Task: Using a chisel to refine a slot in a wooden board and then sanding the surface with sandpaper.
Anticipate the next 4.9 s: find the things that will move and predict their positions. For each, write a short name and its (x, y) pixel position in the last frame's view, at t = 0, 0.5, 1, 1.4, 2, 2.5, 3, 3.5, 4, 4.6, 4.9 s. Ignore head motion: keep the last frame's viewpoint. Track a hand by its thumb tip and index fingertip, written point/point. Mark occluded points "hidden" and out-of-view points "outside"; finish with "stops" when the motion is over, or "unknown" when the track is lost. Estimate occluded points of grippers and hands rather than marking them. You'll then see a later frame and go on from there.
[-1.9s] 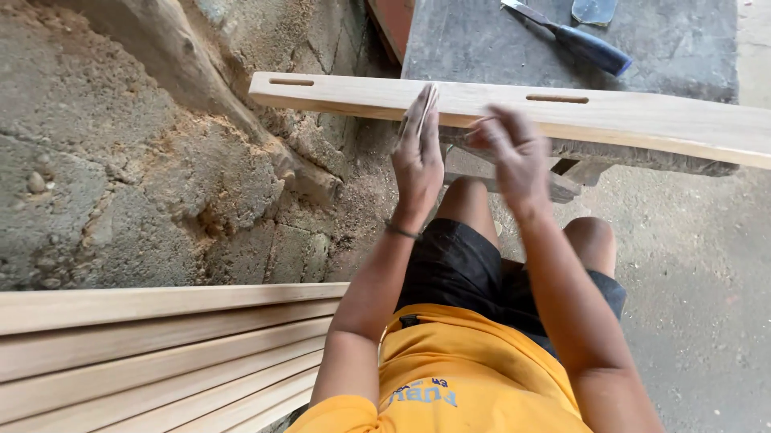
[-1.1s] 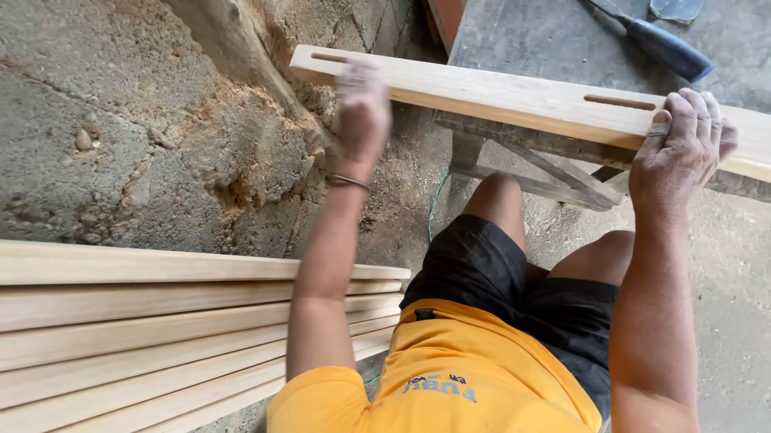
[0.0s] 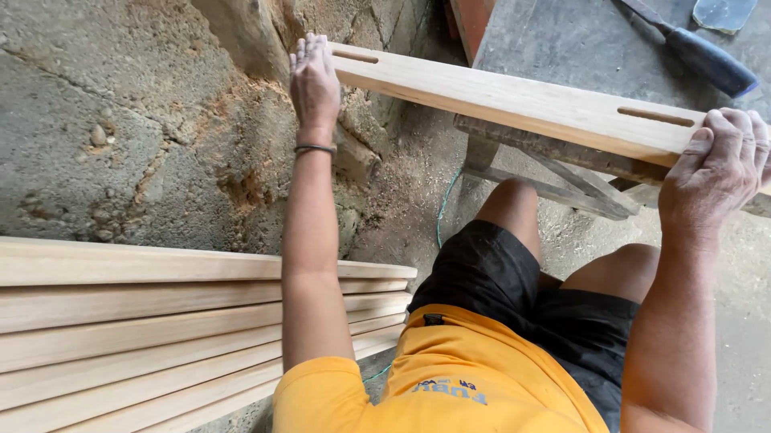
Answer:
long pale wooden board with slots: (708, 141) (707, 141) (711, 143) (713, 144) (720, 147) (727, 145) (737, 149) (732, 150) (725, 151) (738, 157) (738, 154)
small folded piece of sandpaper: (316, 43) (315, 51) (312, 48) (314, 53) (289, 45) (312, 49) (314, 57) (375, 64) (393, 71) (648, 120) (505, 88)
left hand: (328, 51)/(324, 40) (324, 61)/(319, 46) (311, 46)/(316, 45) (312, 56)/(315, 51) (280, 42)/(293, 48) (318, 56)/(312, 45) (319, 65)/(312, 51) (374, 85)/(362, 49) (395, 94)/(406, 64) (646, 151)/(674, 121) (496, 100)/(489, 80)
right hand: (708, 130)/(707, 117) (707, 131)/(701, 118) (714, 129)/(709, 120) (715, 126)/(713, 120) (716, 127)/(711, 121) (719, 124)/(714, 121) (720, 130)/(718, 121) (713, 129)/(708, 122) (731, 149)/(740, 124) outside outside

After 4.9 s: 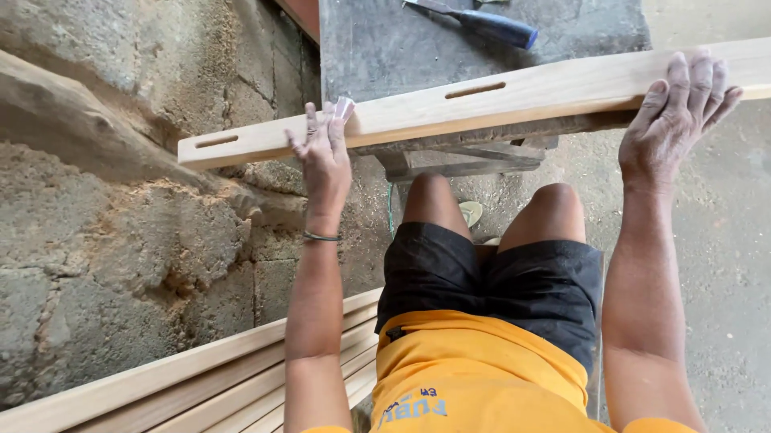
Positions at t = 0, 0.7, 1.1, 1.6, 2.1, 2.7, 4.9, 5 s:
long pale wooden board with slots: (548, 89) (547, 92) (546, 91) (556, 91) (560, 94) (542, 99) (522, 106) (509, 110)
small folded piece of sandpaper: (345, 109) (443, 101) (411, 99) (337, 121) (344, 129) (331, 99) (379, 105) (332, 111)
left hand: (339, 123)/(331, 107) (447, 120)/(462, 101) (414, 118)/(420, 89) (337, 138)/(339, 114) (364, 157)/(344, 116) (358, 141)/(348, 97) (387, 123)/(381, 99) (343, 131)/(344, 108)
right hand: (661, 83)/(674, 54) (657, 87)/(672, 58) (647, 87)/(674, 56) outside outside outside (521, 113)/(538, 81) (478, 131)/(501, 83)

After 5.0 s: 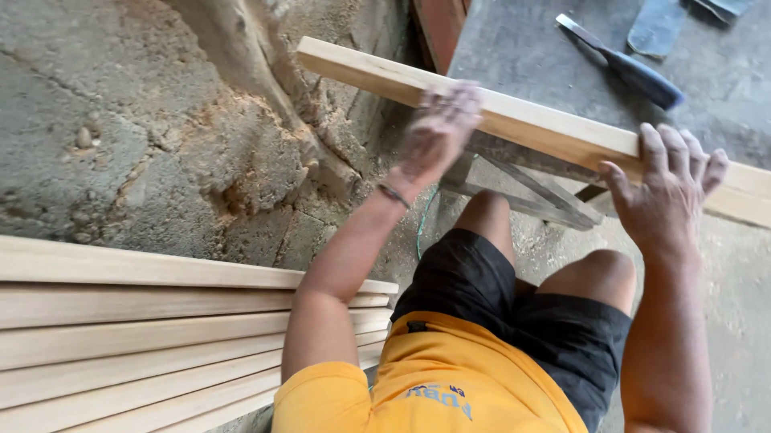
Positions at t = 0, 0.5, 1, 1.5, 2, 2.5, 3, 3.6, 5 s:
long pale wooden board with slots: (644, 159) (639, 157) (634, 153) (647, 156) (677, 161) (677, 163) (681, 161) (688, 160) (688, 158)
small folded piece of sandpaper: (464, 96) (428, 85) (318, 49) (356, 51) (388, 66) (362, 64) (315, 42) (297, 38) (291, 42)
left hand: (464, 118)/(478, 98) (422, 98)/(426, 77) (330, 58)/(326, 42) (358, 56)/(358, 44) (388, 81)/(391, 67) (361, 78)/(358, 66) (325, 42)/(320, 41) (300, 46)/(301, 53) (292, 42)/(286, 59)
right hand: (604, 167)/(643, 131) (599, 161)/(644, 133) (604, 160)/(643, 130) (610, 159)/(650, 129) (611, 164)/(659, 124) (612, 165)/(662, 126) (617, 162)/(665, 126) stops

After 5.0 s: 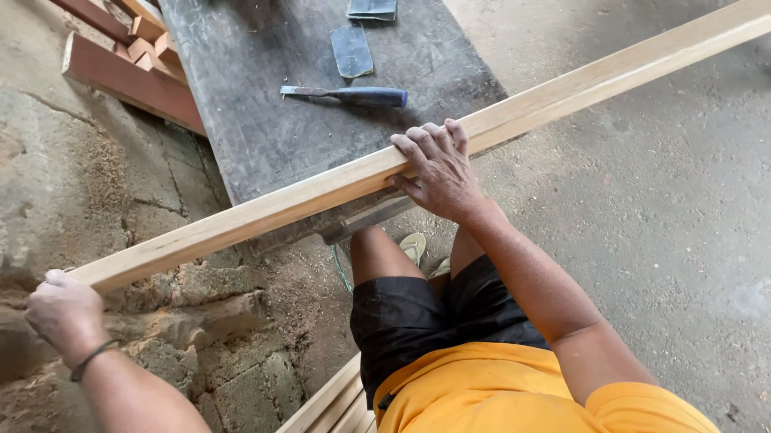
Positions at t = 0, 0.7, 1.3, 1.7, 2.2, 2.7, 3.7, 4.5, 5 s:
small folded piece of sandpaper: (55, 277) (55, 272) (67, 274) (67, 270) (67, 268) (74, 279) (60, 276) hidden hidden
left hand: (55, 278)/(65, 291) (52, 278)/(58, 272) (45, 277)/(64, 298) (51, 273)/(66, 287) (46, 272)/(65, 280) (49, 285)/(73, 284) (57, 285)/(67, 288) unknown

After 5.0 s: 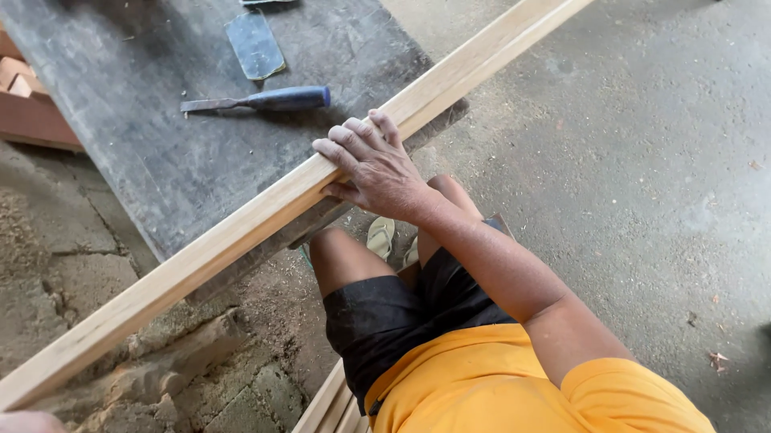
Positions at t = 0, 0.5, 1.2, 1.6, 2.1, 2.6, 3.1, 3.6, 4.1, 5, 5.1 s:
long pale wooden board with slots: (355, 147) (357, 149) (320, 169) (324, 174) (328, 175) (329, 176) (332, 173) (331, 173) (333, 171) (343, 163) (342, 166)
small folded piece of sandpaper: hidden outside (75, 309) outside (128, 281) (170, 259) (158, 277) (181, 270) (98, 320) (63, 358) (150, 283)
right hand: (321, 192)/(318, 143) (323, 197)/(317, 146) (296, 206)/(300, 158) (311, 198)/(299, 161) (297, 209)/(303, 162) (297, 211)/(303, 163) (300, 207)/(305, 159) (302, 202)/(302, 164) (318, 196)/(301, 162) (311, 195)/(308, 158) (309, 197)/(308, 160)

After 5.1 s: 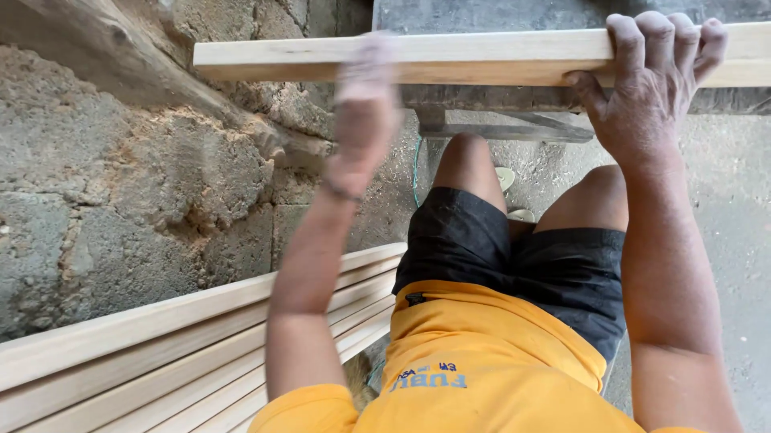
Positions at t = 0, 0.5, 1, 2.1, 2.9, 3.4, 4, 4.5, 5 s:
long pale wooden board with slots: (642, 58) (642, 55) (647, 56) (629, 56) (648, 60) (638, 62) (711, 67) (678, 66) (655, 65)
small folded piece of sandpaper: (376, 46) (408, 41) (367, 43) (328, 45) (295, 13) (462, 26) (547, 33) (472, 25) (443, 28)
left hand: (377, 75)/(386, 38) (417, 67)/(418, 41) (361, 66)/(373, 38) (325, 76)/(334, 42) (310, 43)/(303, 18) (457, 47)/(469, 36) (524, 65)/(552, 30) (470, 52)/(489, 26) (448, 58)/(465, 25)
right hand: (569, 69)/(614, 26) (568, 71)/(612, 21) (573, 73)/(615, 22) (577, 73)/(606, 25) (571, 73)/(625, 20) (569, 74)/(615, 19) outside (751, 15)/(750, 35) (743, 21)/(741, 51)

